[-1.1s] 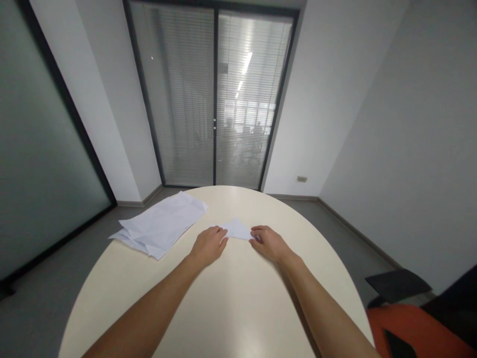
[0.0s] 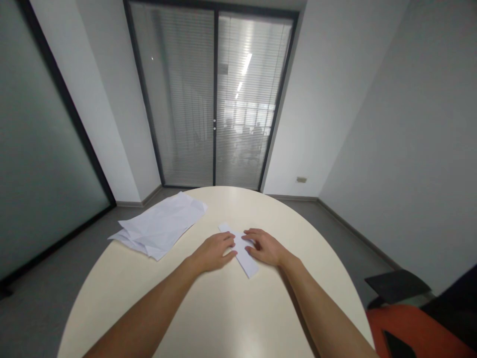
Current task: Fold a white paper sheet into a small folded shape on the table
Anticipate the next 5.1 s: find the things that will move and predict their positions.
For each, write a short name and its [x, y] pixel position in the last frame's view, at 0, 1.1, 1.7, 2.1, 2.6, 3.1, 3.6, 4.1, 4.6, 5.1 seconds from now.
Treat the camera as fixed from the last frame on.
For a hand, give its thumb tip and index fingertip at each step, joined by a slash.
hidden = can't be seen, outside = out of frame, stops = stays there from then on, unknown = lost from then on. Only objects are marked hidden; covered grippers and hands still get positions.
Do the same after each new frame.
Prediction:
small folded white paper: [241, 249] [239, 242] [240, 239] [241, 238] [241, 236] [239, 235] [238, 234] [241, 237] stops
left hand: [236, 251]/[236, 248] [240, 256]/[235, 249] [233, 248]/[239, 246] [229, 245]/[235, 246] [230, 240]/[234, 243] [228, 236]/[230, 235] [223, 232]/[225, 229] [231, 244]/[238, 242] [239, 254]/[242, 248] [239, 255]/[243, 247]
right hand: [248, 248]/[242, 237] [251, 251]/[246, 247] [248, 254]/[243, 245] [245, 255]/[243, 243] [249, 245]/[245, 240] [250, 234]/[250, 239] [254, 237]/[250, 229] [253, 240]/[249, 230] [259, 233]/[257, 222] [259, 231]/[258, 221]

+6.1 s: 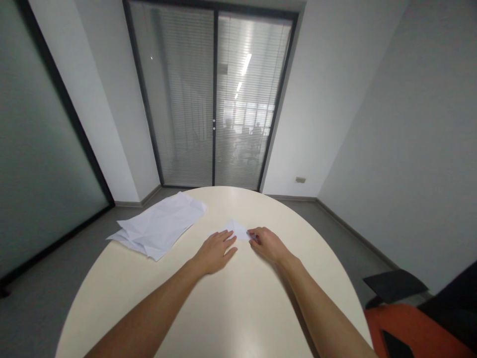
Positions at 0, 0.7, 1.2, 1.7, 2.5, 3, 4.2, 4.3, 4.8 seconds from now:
left hand: [235, 249]/[237, 238] [219, 235]/[218, 227] [218, 236]/[221, 228] [220, 235]/[223, 237] [235, 245]/[227, 241] stops
right hand: [253, 241]/[248, 233] [254, 236]/[251, 234] [254, 237]/[250, 235] [252, 238]/[251, 238] [238, 244]/[246, 228] [238, 248]/[245, 228] [242, 244]/[252, 224] [243, 243]/[252, 225] [249, 240]/[256, 235]

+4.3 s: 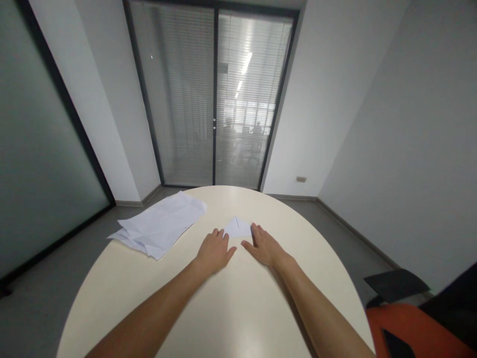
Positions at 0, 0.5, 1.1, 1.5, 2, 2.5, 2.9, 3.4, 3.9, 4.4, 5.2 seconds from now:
small folded white paper: [238, 229] [239, 230] [240, 230] [240, 229] [241, 227] [241, 229] [241, 232] [236, 231] [236, 234] [236, 238] [245, 245]
left hand: [236, 247]/[228, 241] [235, 247]/[229, 240] [224, 237]/[226, 240] [224, 235]/[225, 238] [223, 234]/[225, 234] [221, 231]/[223, 229] [227, 236]/[229, 228] [230, 241]/[231, 224] [230, 241]/[232, 237] [233, 247]/[235, 238] [236, 257]/[243, 247]
right hand: [243, 242]/[253, 225] [250, 240]/[257, 234] [259, 235]/[259, 236] [258, 231]/[259, 235] [258, 228]/[258, 225] [261, 224]/[257, 219] [253, 225]/[251, 222] [238, 240]/[236, 239] [238, 251]/[233, 250] [241, 249]/[236, 233] [250, 236]/[244, 230]

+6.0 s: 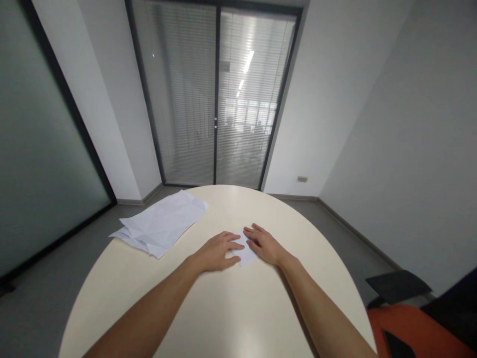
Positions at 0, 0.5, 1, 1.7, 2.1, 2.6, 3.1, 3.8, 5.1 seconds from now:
small folded white paper: [245, 249] [243, 242] [236, 235] stops
left hand: [238, 259]/[244, 249] [235, 248]/[237, 238] [227, 237]/[233, 231] [235, 247]/[238, 241] stops
right hand: [248, 241]/[240, 235] [254, 236]/[246, 232] [244, 244]/[238, 234] [243, 246]/[238, 237] [244, 245]/[240, 239] [251, 241]/[246, 242] [243, 246]/[238, 238] [242, 254]/[240, 240] [241, 251]/[240, 244]

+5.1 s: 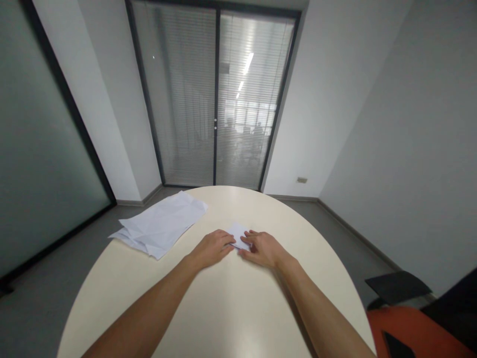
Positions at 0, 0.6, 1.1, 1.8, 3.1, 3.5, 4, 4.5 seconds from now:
small folded white paper: [238, 236] [240, 241] [240, 243] [238, 246] hidden hidden [236, 248] [240, 245]
left hand: [232, 247]/[236, 243] [230, 240]/[232, 241] [227, 236]/[227, 239] [227, 237]/[229, 237] [227, 243]/[225, 230] [227, 244]/[217, 225] [229, 241]/[230, 227] [235, 248]/[241, 239]
right hand: [240, 252]/[240, 245] [252, 242]/[248, 242] [251, 235]/[252, 241] [247, 237]/[240, 232] unknown

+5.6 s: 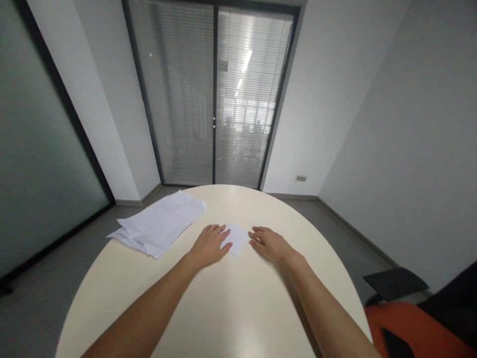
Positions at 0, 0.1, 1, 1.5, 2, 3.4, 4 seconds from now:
small folded white paper: [237, 239] [238, 240] [238, 251] [238, 242] [237, 228] [238, 246] [238, 252]
left hand: [231, 244]/[231, 233] [231, 245]/[232, 233] [228, 242]/[233, 231] [226, 234]/[228, 234] [220, 227]/[226, 227] [224, 239]/[231, 242] [231, 246]/[236, 246]
right hand: [251, 241]/[248, 235] [252, 239]/[249, 236] [246, 234]/[249, 240] [244, 234]/[246, 227] [251, 232]/[246, 228] [247, 241]/[240, 240] [245, 244]/[234, 236]

